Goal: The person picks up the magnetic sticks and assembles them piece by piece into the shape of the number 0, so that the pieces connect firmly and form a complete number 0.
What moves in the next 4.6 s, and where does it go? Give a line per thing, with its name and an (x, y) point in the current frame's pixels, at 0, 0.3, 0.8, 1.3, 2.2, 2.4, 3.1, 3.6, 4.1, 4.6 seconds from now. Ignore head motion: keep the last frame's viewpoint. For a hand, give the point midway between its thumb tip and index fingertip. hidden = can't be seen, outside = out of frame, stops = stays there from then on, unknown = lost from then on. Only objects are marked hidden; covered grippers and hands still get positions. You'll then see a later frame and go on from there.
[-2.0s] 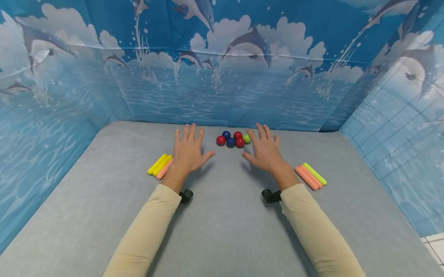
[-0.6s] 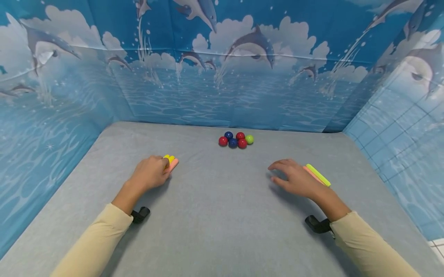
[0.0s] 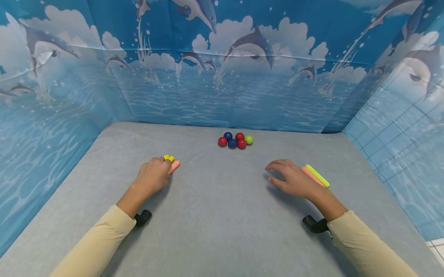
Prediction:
pink magnetic stick: (171, 168) (174, 171) (187, 169) (210, 157) (235, 151) stops
green magnetic ball: (249, 140) (249, 140) (249, 140) (249, 140) (249, 140) (249, 140) (253, 145) (258, 150) (253, 151) (251, 150)
left hand: (175, 173) (177, 174) (191, 170) (215, 157) (239, 152) (236, 152) (237, 152) (237, 151) stops
right hand: (274, 174) (273, 175) (272, 175) (266, 169) (263, 147) (260, 141) (258, 145) (263, 149) (259, 150) (257, 150)

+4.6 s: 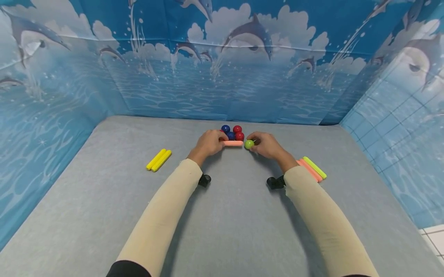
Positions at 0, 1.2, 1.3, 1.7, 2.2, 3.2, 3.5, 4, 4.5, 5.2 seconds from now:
red magnetic ball: (220, 134) (220, 134) (220, 134) (220, 135) (215, 135) (211, 138) (206, 140) (208, 142) stops
left hand: (233, 143) (215, 134) (217, 132) (226, 134) (222, 134) (218, 138) (213, 139) (215, 142) (218, 142) (219, 140)

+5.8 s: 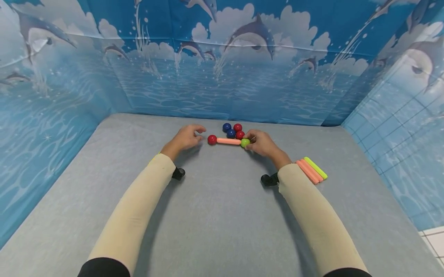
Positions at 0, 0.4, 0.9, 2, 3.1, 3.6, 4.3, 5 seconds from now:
yellow magnetic stick: (158, 157) (158, 157) (158, 157) (154, 143) (199, 156) (207, 152) (210, 151) (211, 153)
left hand: (211, 134) (187, 136) (167, 152) (165, 137) (208, 149) (217, 145) (219, 145) (213, 139)

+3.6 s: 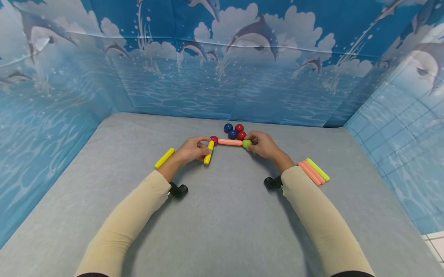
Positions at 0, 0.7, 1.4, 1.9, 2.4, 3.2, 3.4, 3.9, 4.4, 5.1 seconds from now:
red magnetic ball: (241, 136) (241, 136) (241, 136) (241, 136) (241, 136) (241, 136) (241, 136) (242, 135) (251, 133) (230, 171)
right hand: (253, 144) (253, 145) (253, 145) (254, 145) (254, 145) (254, 137) (252, 133) (250, 135) (256, 131) (237, 172)

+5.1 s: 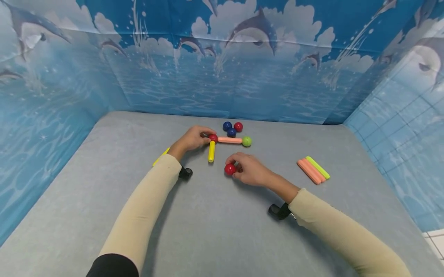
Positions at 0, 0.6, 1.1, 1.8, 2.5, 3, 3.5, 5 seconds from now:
red magnetic ball: (230, 169) (218, 174) (213, 171) (209, 167) (208, 165) stops
left hand: (220, 137) (220, 138) (220, 137) (220, 137) (220, 135) (207, 132) (186, 141) (170, 153)
right hand: (237, 170) (225, 175) (220, 171) (217, 169) (216, 166) (225, 157) (223, 149) (217, 136)

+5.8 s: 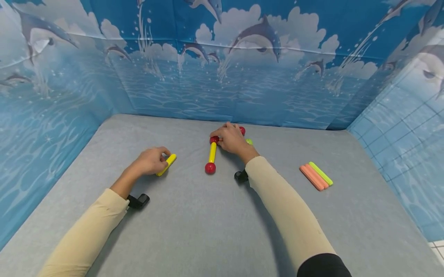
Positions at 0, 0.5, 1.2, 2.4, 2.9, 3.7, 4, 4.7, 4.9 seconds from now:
yellow magnetic stick: (167, 165) (184, 169) (199, 185) (207, 184) stops
left hand: (175, 159) (192, 166) (207, 177) (214, 177) (211, 174) (217, 166) stops
right hand: (220, 140) (220, 140) (220, 140) (220, 139) (235, 133) (252, 128) (248, 127) (252, 125) (252, 131)

